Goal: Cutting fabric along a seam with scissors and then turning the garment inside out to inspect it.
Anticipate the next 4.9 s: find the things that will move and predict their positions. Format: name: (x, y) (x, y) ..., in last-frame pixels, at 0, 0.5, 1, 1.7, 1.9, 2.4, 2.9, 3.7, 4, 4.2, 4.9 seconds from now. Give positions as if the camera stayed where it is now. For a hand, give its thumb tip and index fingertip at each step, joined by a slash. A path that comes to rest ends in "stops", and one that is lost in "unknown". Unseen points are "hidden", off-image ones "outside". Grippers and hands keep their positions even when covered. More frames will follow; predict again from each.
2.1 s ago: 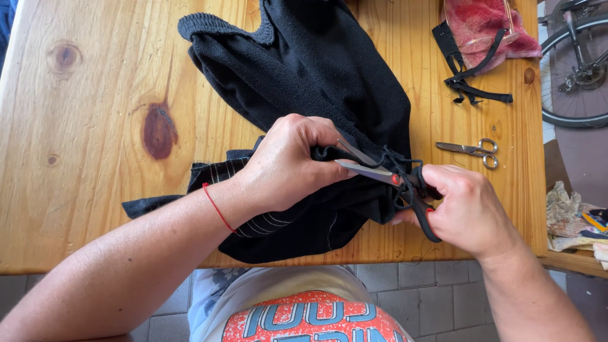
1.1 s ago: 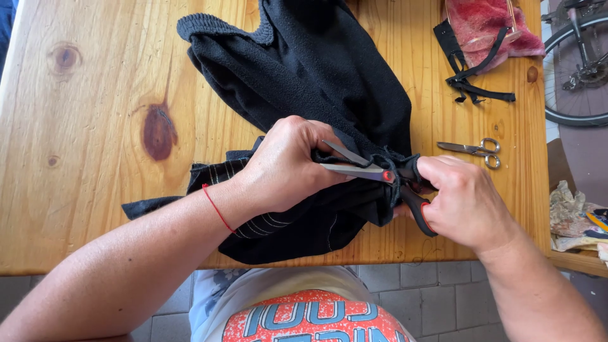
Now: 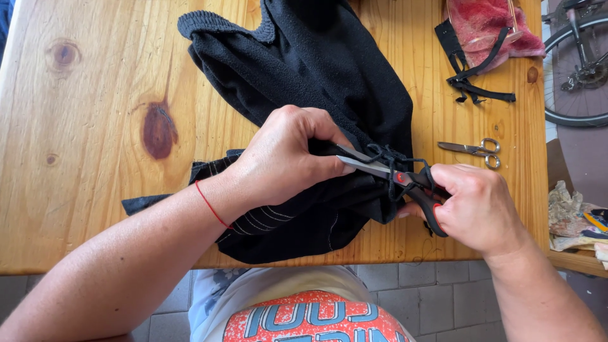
large scissors with black and red handles: (401, 178) (395, 177) (413, 179) (412, 181) (410, 183) (411, 183) (411, 184) (411, 183) (407, 183) (404, 182) (402, 181)
left hand: (346, 165)/(351, 157) (350, 170)/(348, 163) (307, 151)/(312, 140) (285, 104)/(297, 103) (282, 97)/(299, 103) (308, 112)/(307, 95) (311, 103)/(319, 104) (328, 120)/(324, 131) (350, 173)/(341, 156) (352, 168)/(356, 160) (346, 163)/(348, 161)

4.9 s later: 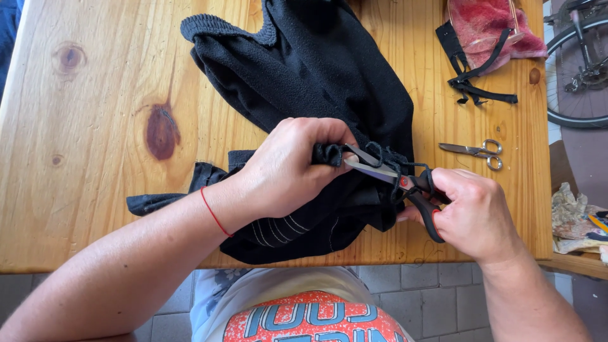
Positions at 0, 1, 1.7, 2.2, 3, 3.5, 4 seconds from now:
large scissors with black and red handles: (404, 182) (398, 180) (397, 178) (395, 179) (397, 179) (400, 178) (392, 175)
left hand: (348, 163)/(350, 162) (358, 172)/(345, 165) (361, 172)/(361, 162) (362, 175)/(360, 164) (359, 167)/(358, 161) (355, 163)/(356, 158) (361, 169)/(351, 167)
right hand: (397, 213)/(448, 205) (395, 221)/(426, 196) (397, 215)/(416, 191) (394, 216)/(421, 193) (393, 217)/(417, 192) (393, 205)/(435, 203) (395, 202)/(429, 196)

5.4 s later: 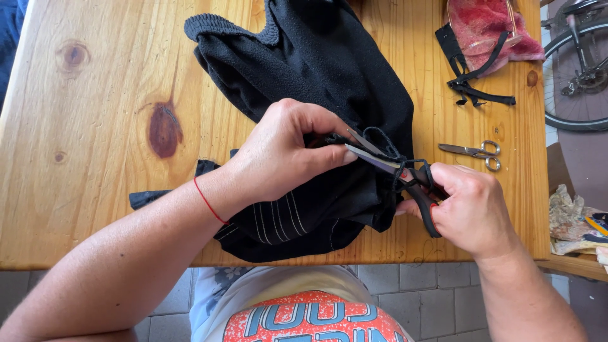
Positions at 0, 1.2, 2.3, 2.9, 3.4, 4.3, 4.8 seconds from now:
black garment with blue stripes: (321, 138) (321, 140) (321, 137) (306, 132) (327, 153) (270, 191) (254, 173)
large scissors with black and red handles: (405, 174) (394, 173) (384, 168) (445, 138) (440, 152) stops
left hand: (352, 153)/(359, 148) (353, 165)/(357, 160) (359, 165)/(364, 165) (99, 40)/(107, 38) (254, 130)/(257, 96) (201, 253)/(201, 241) (196, 246)/(195, 233)
right hand: (395, 206)/(447, 201) (395, 207)/(405, 182) (396, 193)/(422, 187) (450, 171)/(466, 157) (430, 173)/(433, 151) (287, 214)/(282, 192) (233, 214)/(229, 216)

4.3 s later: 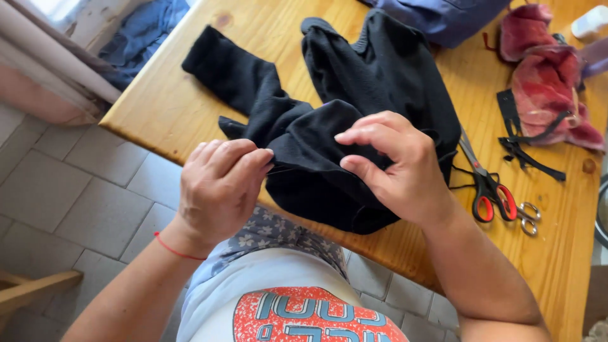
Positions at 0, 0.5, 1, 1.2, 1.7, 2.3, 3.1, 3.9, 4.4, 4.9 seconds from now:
black garment with blue stripes: (337, 128) (323, 124) (328, 117) (327, 115) (344, 113) (336, 124) (337, 116) (331, 122) (322, 120) (330, 118)
left hand: (266, 161)/(268, 155) (256, 167)/(260, 156) (283, 155)/(264, 136) (307, 162)/(288, 137) (295, 156)/(281, 166) (280, 152)/(272, 162) (298, 164)/(304, 156) (223, 139)/(229, 119) (254, 138)/(262, 153) (289, 152)/(282, 120)
right hand: (341, 157)/(342, 141) (291, 159)/(286, 160) (312, 135)/(308, 138) (315, 134)/(310, 136) (311, 150)/(313, 143) (350, 117)/(352, 122) (316, 151)/(319, 148) (444, 78)/(442, 72) (324, 130)/(314, 130) (379, 120)/(369, 105)

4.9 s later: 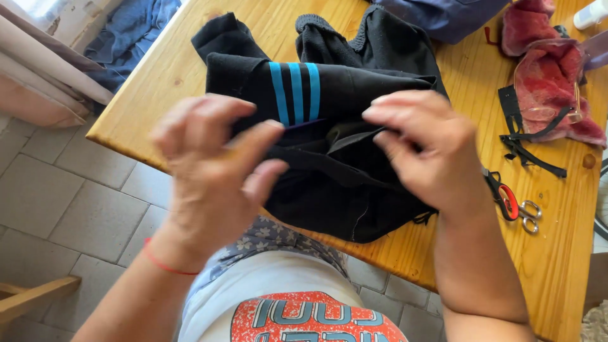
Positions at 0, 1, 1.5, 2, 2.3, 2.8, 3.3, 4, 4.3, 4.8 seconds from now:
black garment with blue stripes: (328, 128) (330, 123) (331, 125) (339, 128) (331, 122) (330, 121) (332, 117) (335, 121) (323, 114) (327, 115)
left hand: (285, 164)/(277, 132) (333, 148)/(328, 147) (324, 154)/(333, 152) (337, 157)/(335, 125) (355, 142)/(345, 153) (262, 106)/(272, 106) (364, 165)/(348, 170) (310, 139)/(337, 120) (350, 199)/(335, 203) (259, 112)/(266, 121)
right hand: (378, 128)/(368, 113) (358, 150)/(329, 126) (392, 142)/(376, 144) (432, 146)/(414, 133) (372, 154)/(369, 147) (451, 151)/(445, 146) (365, 183)/(365, 164) (446, 167)/(434, 158) (352, 218)/(360, 188) (448, 175)/(450, 172)

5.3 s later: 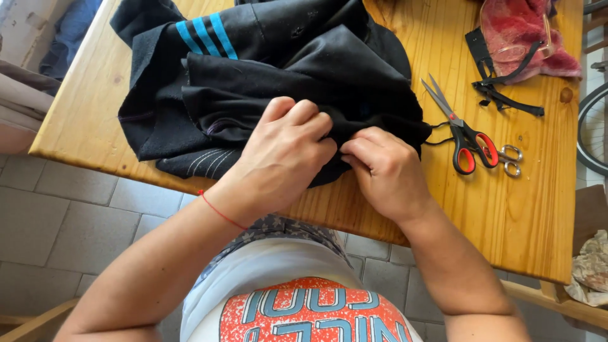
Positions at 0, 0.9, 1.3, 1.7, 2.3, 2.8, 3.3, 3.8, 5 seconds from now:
black garment with blue stripes: (280, 90) (283, 106) (282, 115) (286, 117) (286, 118) (282, 117) (284, 116) (295, 115) (294, 103)
left hand: (331, 149)/(315, 162) (319, 182)/(309, 193) (228, 162)/(231, 166) (215, 83)/(221, 70) (184, 60)/(165, 60) (157, 44)/(162, 38) (120, 41)/(117, 44) (265, 47)/(260, 32) outside
right hand: (348, 152)/(344, 150) (353, 196)/(331, 173) (438, 166)/(413, 159) (370, 105)/(383, 78) (342, 186)/(334, 163) (342, 46)/(339, 10) (379, 15)/(368, 13) (366, 32)/outside (429, 84)/(437, 22)

